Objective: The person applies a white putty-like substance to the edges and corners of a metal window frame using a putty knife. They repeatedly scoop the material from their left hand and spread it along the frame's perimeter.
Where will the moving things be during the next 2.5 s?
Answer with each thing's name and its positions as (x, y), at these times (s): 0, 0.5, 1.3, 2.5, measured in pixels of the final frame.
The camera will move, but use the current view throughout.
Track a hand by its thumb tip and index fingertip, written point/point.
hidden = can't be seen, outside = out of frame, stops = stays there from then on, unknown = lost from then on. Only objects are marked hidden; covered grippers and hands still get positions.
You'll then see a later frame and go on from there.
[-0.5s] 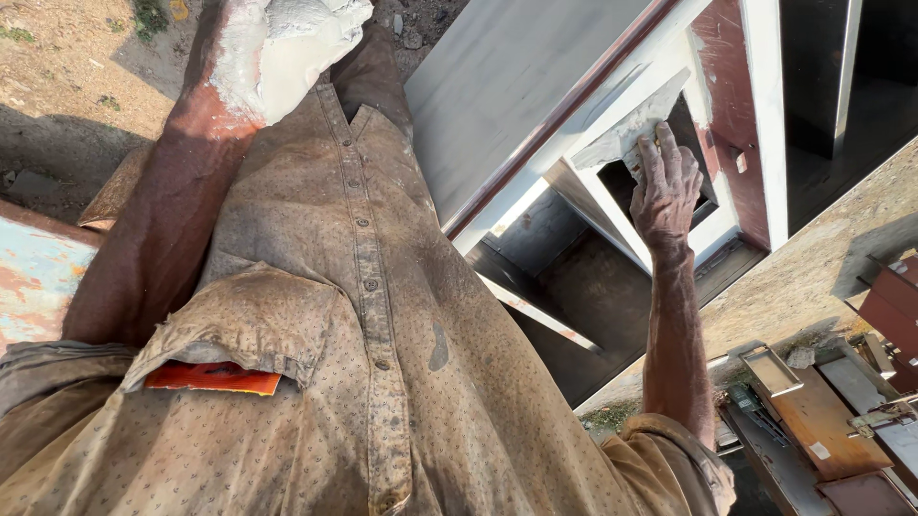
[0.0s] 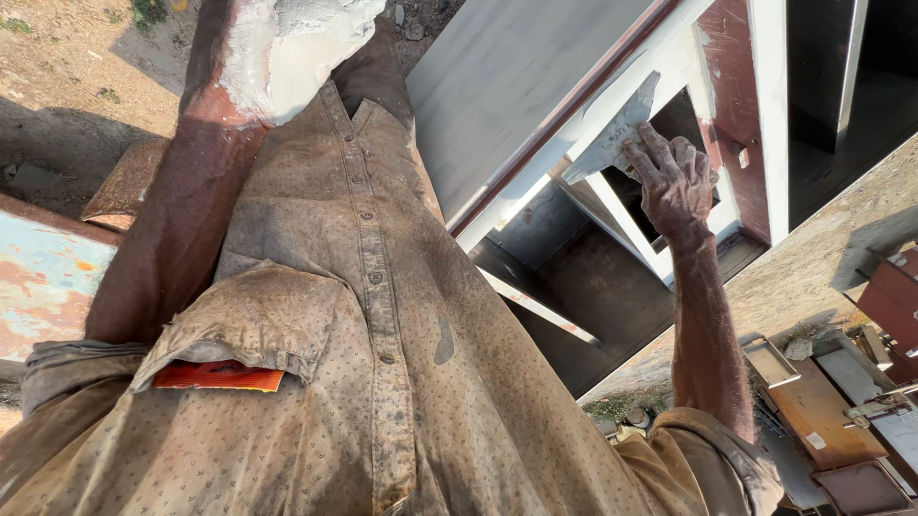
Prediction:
wide metal putty knife: (618, 136) (622, 105) (657, 152) (544, 125)
right hand: (649, 167)/(631, 137) (656, 142)/(632, 114) (677, 187)/(664, 150) (521, 156)/(534, 105)

